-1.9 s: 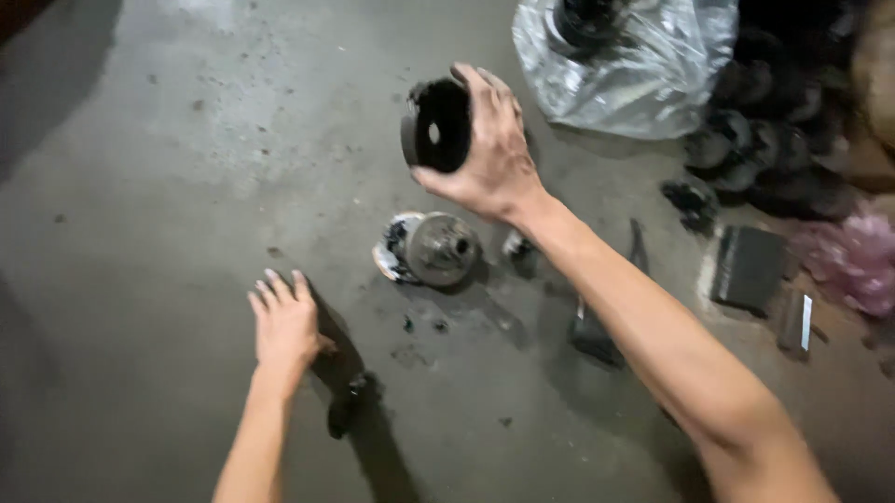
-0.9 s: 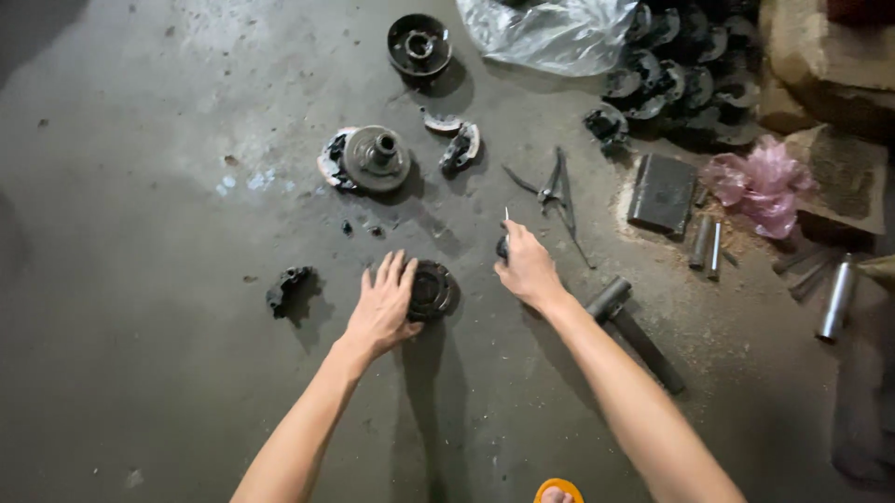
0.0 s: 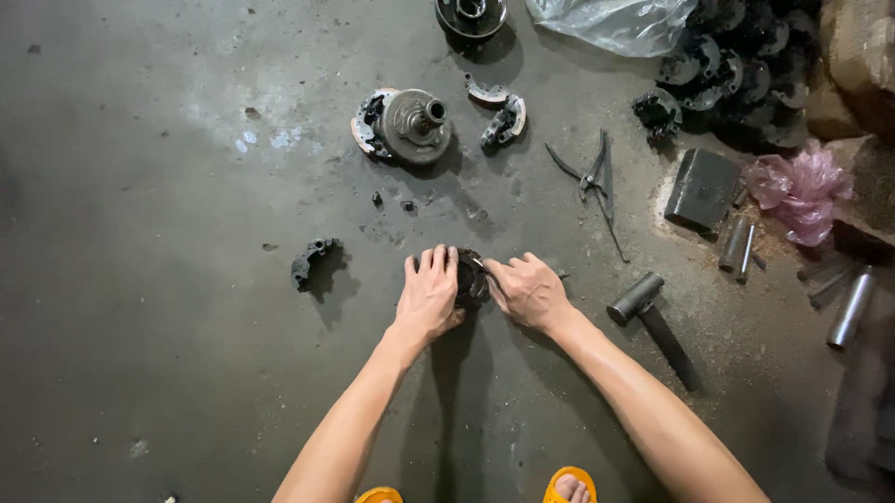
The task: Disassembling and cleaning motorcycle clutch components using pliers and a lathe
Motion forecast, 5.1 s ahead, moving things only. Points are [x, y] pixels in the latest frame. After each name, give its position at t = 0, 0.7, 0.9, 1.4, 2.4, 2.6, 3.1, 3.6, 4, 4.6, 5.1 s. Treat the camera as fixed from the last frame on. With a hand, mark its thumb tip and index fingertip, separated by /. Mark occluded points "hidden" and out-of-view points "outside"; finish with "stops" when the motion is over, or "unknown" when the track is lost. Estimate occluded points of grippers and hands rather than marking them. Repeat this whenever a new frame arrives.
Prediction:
black-handled pry tool: [489, 272] [488, 274] [483, 275] [486, 272] [524, 269] [517, 275] [501, 277] [500, 277] [494, 278] [487, 276] [504, 270]
left hand: [457, 315]/[450, 250] [468, 287]/[456, 266] [461, 274]/[459, 269] [464, 269]/[460, 262] [441, 285]/[450, 232] [464, 314]/[475, 246] [460, 303]/[441, 244] [458, 303]/[442, 244] [459, 305]/[442, 246] [463, 275]/[455, 264] [464, 271]/[453, 262]
right hand: [490, 274]/[488, 265] [505, 284]/[490, 271] [506, 288]/[489, 276] [480, 271]/[481, 270] [510, 272]/[511, 263] [511, 282]/[509, 266] [493, 272]/[487, 264] [491, 271]/[485, 262] [491, 275]/[486, 264] [504, 283]/[489, 274] [501, 275]/[500, 270]

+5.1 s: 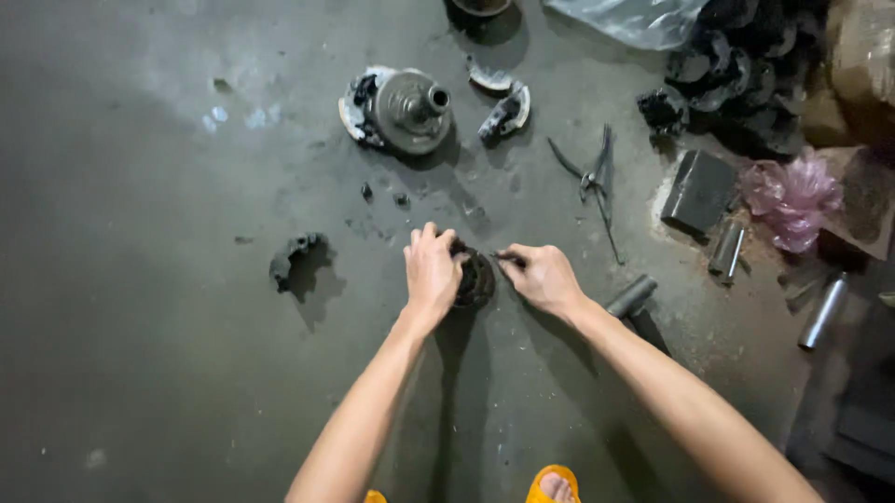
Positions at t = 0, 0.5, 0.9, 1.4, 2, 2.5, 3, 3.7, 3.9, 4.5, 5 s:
black-handled pry tool: [513, 258] [506, 279] [502, 278] [494, 270] [499, 269] [539, 271] [527, 278] [522, 288] [519, 286] [513, 283] [511, 279]
left hand: [467, 256]/[456, 247] [465, 258]/[464, 258] [470, 262]/[469, 257] [469, 260]/[468, 258] [467, 255]/[466, 248] [464, 263]/[467, 261] [443, 297]/[476, 239] [477, 300]/[454, 238] [478, 303]/[454, 240] [481, 303]/[458, 240] [478, 277]/[460, 256]
right hand: [507, 263]/[505, 258] [504, 283]/[495, 264] [501, 280]/[491, 263] [510, 270]/[492, 263] [492, 260]/[498, 271] [527, 296]/[529, 286] [524, 291]/[523, 268] [521, 284]/[513, 274] [518, 281]/[511, 270] [512, 277]/[507, 268] [511, 280]/[504, 266]

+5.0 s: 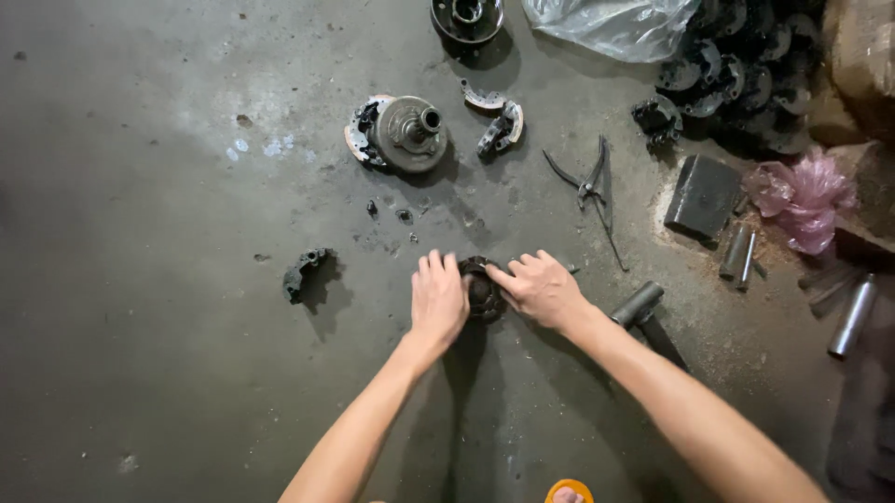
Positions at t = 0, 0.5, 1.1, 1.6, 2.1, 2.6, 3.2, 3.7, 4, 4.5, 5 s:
round clutch base plate: [477, 288] [479, 291] [478, 282] [472, 279] [475, 280] [475, 271] [489, 286] [475, 284] [464, 278] [475, 275] [472, 266]
black-handled pry tool: [503, 282] [494, 271] [530, 197] [553, 209] stops
metal hammer: [649, 323] [649, 323] [649, 323] [650, 313] [623, 297] [536, 297] [570, 294] [556, 293] [518, 300] [585, 272] [613, 289]
three-eared retaining ring: hidden hidden hidden hidden hidden hidden [491, 254] [464, 202] stops
left hand: [470, 282]/[452, 262] [473, 266]/[468, 264] [467, 267]/[470, 264] [401, 240]/[400, 232] [475, 317]/[455, 244] [488, 305]/[463, 228] [478, 258]/[479, 242] [475, 309]/[455, 242] [468, 310]/[449, 241] [468, 271]/[449, 238] [456, 268]/[447, 254]
right hand: [498, 283]/[491, 269] [501, 274]/[492, 268] [515, 209]/[528, 170] [627, 312]/[663, 291] [604, 323]/[616, 282] [526, 321]/[535, 277] [566, 322]/[569, 290] [547, 321]/[548, 286] [510, 324]/[517, 282] [576, 297]/[591, 275] [512, 274]/[516, 239]

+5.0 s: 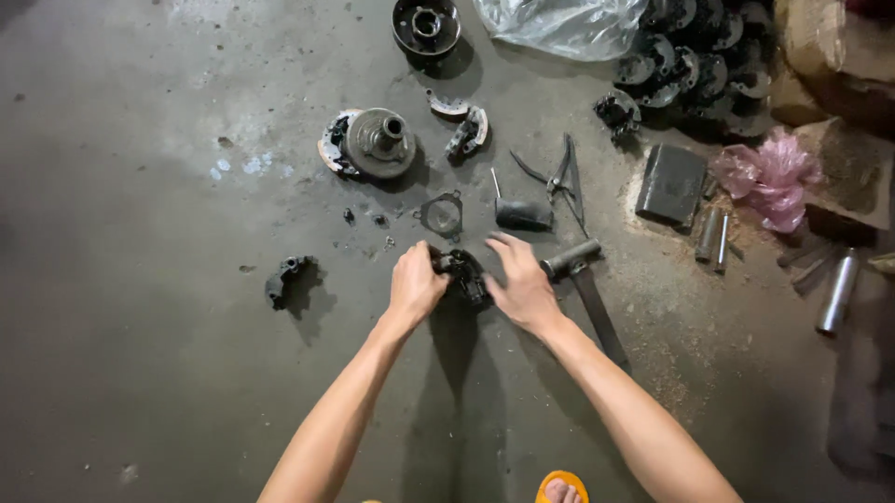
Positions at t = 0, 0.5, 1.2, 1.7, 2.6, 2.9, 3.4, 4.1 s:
round clutch base plate: [456, 277] [445, 274] [426, 269] stops
thin metal rod: [580, 224] [580, 224] [580, 224] [581, 206] [441, 291] [434, 296] [429, 269] [471, 246]
curved clutch shoe: [441, 261] [428, 266] [396, 259] [396, 267] [395, 273] [399, 278] [388, 280] [361, 270]
curved clutch shoe: [468, 263] [465, 264] [470, 242] [466, 245] stops
left hand: [441, 279]/[432, 267] [447, 278]/[442, 262] [415, 263]/[407, 242] [395, 273]/[392, 255] [398, 275]/[399, 246] [404, 280]/[402, 251] [404, 295]/[395, 272] [375, 275]/[374, 262]
right hand: [489, 279]/[489, 245] [456, 281]/[451, 264] [472, 248]/[473, 228] [575, 220]/[587, 214] [470, 273]/[455, 265] [447, 282]/[436, 275] [413, 284]/[431, 282] [468, 258]/[475, 255]

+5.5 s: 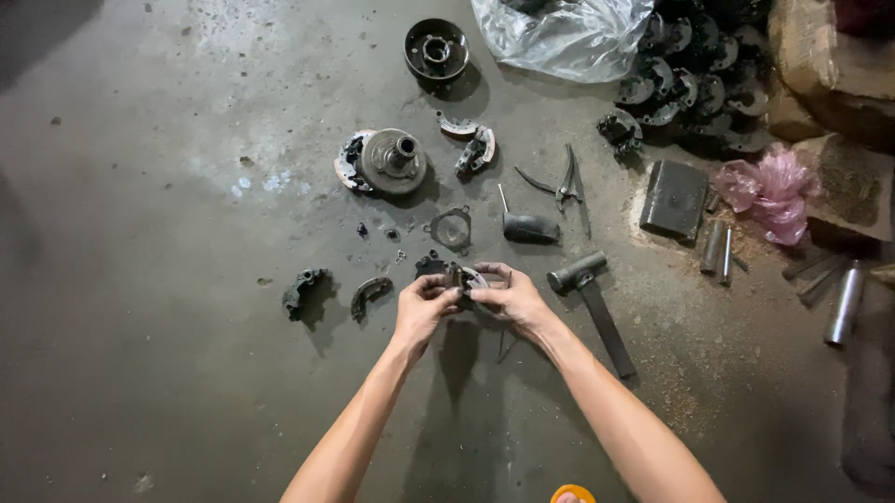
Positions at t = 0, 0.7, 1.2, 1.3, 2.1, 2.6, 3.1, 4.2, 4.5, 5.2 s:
thin metal rod: [502, 338] [480, 305] [463, 280] [539, 298] [512, 262] [499, 245] hidden hidden [468, 272] [545, 289]
curved clutch shoe: [454, 281] [421, 285] [421, 287] [424, 291] [408, 296] [392, 294] [391, 303] stops
curved clutch shoe: [474, 279] [490, 261] [490, 261] [490, 261] [490, 261] [490, 261] [492, 268] [419, 275] [427, 276] [434, 281]
left hand: [459, 294]/[447, 281] [421, 286]/[419, 266] [416, 290]/[418, 268] [419, 295]/[419, 274] [424, 308]/[417, 287] [393, 292]/[390, 281] [469, 294]/[482, 265] [417, 283]/[414, 258] [424, 286]/[420, 258] [440, 296]/[432, 268]
right hand: [468, 295]/[477, 270] [497, 283]/[509, 277] [467, 289]/[454, 282] [455, 291]/[447, 285] [447, 304]/[460, 303] [494, 255]/[504, 253] [492, 278]/[499, 267] [502, 260]/[513, 257] [473, 274]/[460, 265] [445, 295]/[453, 287]

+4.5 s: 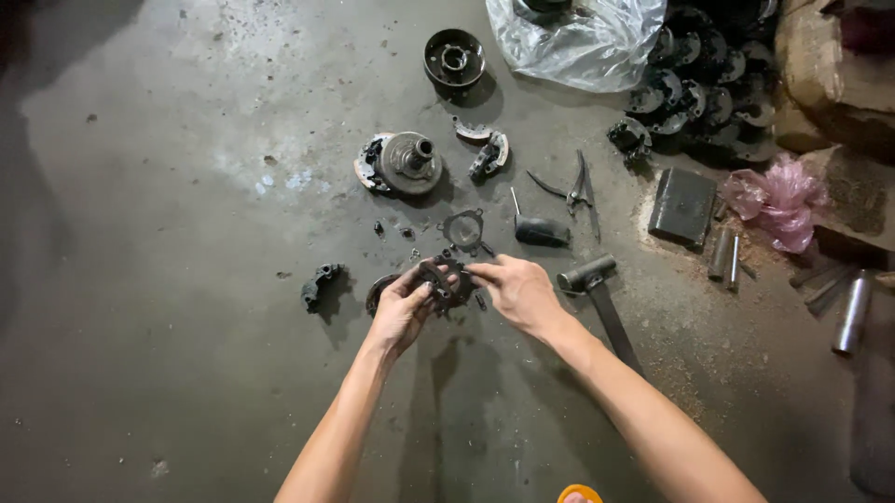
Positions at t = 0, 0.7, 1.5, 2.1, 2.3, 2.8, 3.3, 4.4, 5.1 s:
thin metal rod: [475, 274] [549, 292] [573, 297] [547, 292] [547, 292] [547, 292] [547, 292] [547, 292] hidden
curved clutch shoe: [376, 291] [376, 291] [376, 291] [381, 282] [382, 279] [386, 273] [526, 318] hidden hidden
curved clutch shoe: [398, 303] [398, 303] [398, 303] [399, 295] [399, 292] [474, 295] [530, 318] hidden hidden
curved clutch shoe: [435, 277] [442, 281] [455, 234] [401, 240] [367, 258] [399, 275] [531, 325] hidden hidden
left hand: [432, 286]/[429, 259] [447, 296]/[440, 269] [470, 247]/[459, 233] [411, 239]/[407, 228] [379, 267]/[379, 254] [383, 283]/[385, 268] [506, 332]/[533, 312] unknown
right hand: [480, 275]/[468, 266] [452, 294]/[460, 288] [517, 279]/[511, 275] [477, 269]/[474, 262] [415, 279]/[406, 270] [458, 315]/[465, 293] [522, 344]/[509, 299] outside [515, 279]/[518, 264]

